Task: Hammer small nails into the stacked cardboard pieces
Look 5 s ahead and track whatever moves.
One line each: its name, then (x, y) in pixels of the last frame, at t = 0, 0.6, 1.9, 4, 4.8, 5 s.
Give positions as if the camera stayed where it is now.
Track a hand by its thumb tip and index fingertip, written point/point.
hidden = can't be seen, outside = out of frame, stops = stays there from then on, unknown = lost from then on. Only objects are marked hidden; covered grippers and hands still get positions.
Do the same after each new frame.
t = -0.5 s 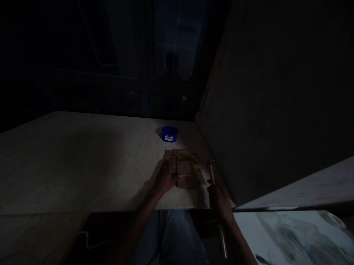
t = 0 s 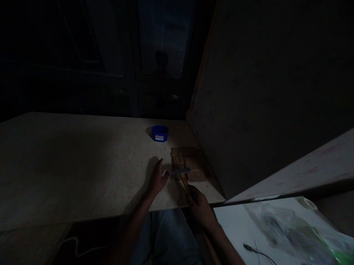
wooden-handled hammer: (195, 205) (168, 183) (163, 185) stops
large layered cardboard stack: (188, 163) (188, 163) (188, 163) (188, 165) (177, 164) (154, 166)
cardboard piece with shiny tape: (194, 167) (194, 167) (194, 167) (193, 169) (181, 168) (158, 170)
left hand: (167, 171)/(164, 159) (149, 174)/(151, 169) (149, 177)/(153, 173) (178, 161)/(176, 162) (166, 161)/(164, 161) (140, 167)/(140, 164)
right hand: (188, 196)/(183, 188) (163, 177)/(163, 174) (161, 182)/(162, 176) (199, 173)/(200, 167) (199, 166)/(197, 165) (180, 162)/(180, 160)

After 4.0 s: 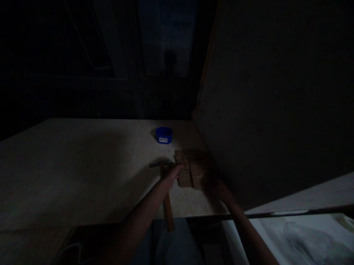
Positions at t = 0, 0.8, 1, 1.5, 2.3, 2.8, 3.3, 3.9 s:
large layered cardboard stack: (193, 169) (180, 169) (155, 171) (58, 213) (64, 222) stops
cardboard piece with shiny tape: (199, 174) (184, 173) (159, 175) (58, 219) (47, 231) stops
left hand: (182, 165)/(180, 166) (168, 166)/(167, 165) (139, 173)/(141, 169) (25, 235)/(23, 236) (68, 228)/(76, 220) (65, 227)/(73, 218) stops
right hand: (205, 179)/(207, 171) (204, 172)/(203, 170) (182, 168)/(182, 165) (89, 191)/(91, 186) (53, 212)/(55, 214) (61, 207)/(47, 216) (61, 206)/(61, 209) (46, 206)/(47, 208)

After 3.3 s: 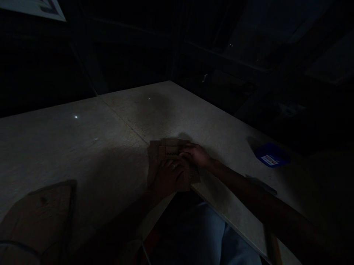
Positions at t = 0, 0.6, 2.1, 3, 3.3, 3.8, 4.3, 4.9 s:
right hand: (180, 154)/(178, 156) (182, 151)/(179, 151) (184, 156)/(178, 157) (189, 134)/(188, 135) (185, 146)/(186, 148) (185, 155)/(176, 155) (193, 138)/(189, 138) (171, 156)/(171, 154)

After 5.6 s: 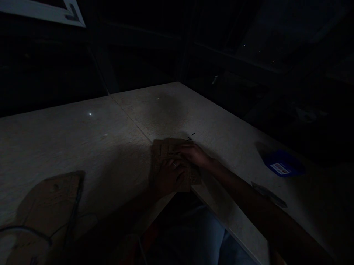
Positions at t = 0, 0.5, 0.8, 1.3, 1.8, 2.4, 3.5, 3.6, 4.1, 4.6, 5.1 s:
small dark nail: hidden (180, 145) (182, 140) (185, 134) (185, 137) hidden hidden hidden hidden hidden hidden
small dark nail: hidden hidden hidden hidden hidden hidden hidden hidden hidden (176, 138) (194, 139)
right hand: (180, 153)/(171, 155) (180, 145)/(179, 143) unknown

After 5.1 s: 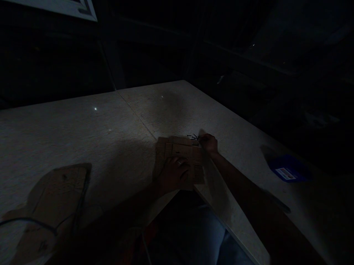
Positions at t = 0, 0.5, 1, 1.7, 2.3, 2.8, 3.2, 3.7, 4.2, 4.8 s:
cardboard piece with shiny tape: (185, 167) (185, 167) (185, 167) (185, 167) (190, 163) (218, 159) (224, 159) (229, 160) (222, 159) (225, 166)
cardboard piece with white label: hidden hidden hidden hidden hidden (180, 152) (180, 151) (175, 133) (172, 134) (179, 142)
left hand: (188, 173)/(191, 169) (187, 173)/(190, 169) (187, 171)/(191, 168) (171, 155)/(174, 152) (171, 156)/(172, 150) (183, 166)/(178, 147) (181, 159)/(178, 150) (163, 137)/(163, 135) (166, 136)/(161, 134) (174, 141)/(167, 139)
right hand: (200, 140)/(199, 139) (174, 152)/(179, 155) (198, 136)/(194, 135) (201, 140)/(197, 139) (193, 151)/(194, 150) (217, 153)/(214, 153) (223, 153)/(216, 150) (225, 153)/(217, 150) (218, 157)/(219, 154) (216, 161)/(217, 155)

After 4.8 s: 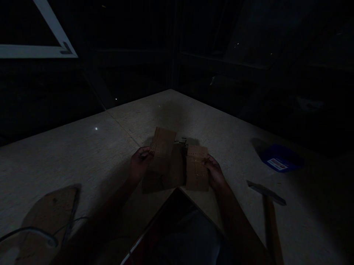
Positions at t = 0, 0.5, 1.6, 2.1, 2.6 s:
cardboard piece with shiny tape: (197, 168) (196, 167) (194, 167) (191, 163) (186, 164)
cardboard piece with white label: (162, 150) (167, 163) (163, 168) (167, 172) (164, 170)
left hand: (156, 151)/(152, 149) (156, 158)/(159, 159) (161, 168)/(166, 162) (169, 161)/(172, 164) (171, 167)/(169, 160)
right hand: (202, 163)/(202, 157) (203, 162)/(203, 156) (200, 162)/(201, 155) (197, 166)/(199, 155) (199, 169)/(196, 161)

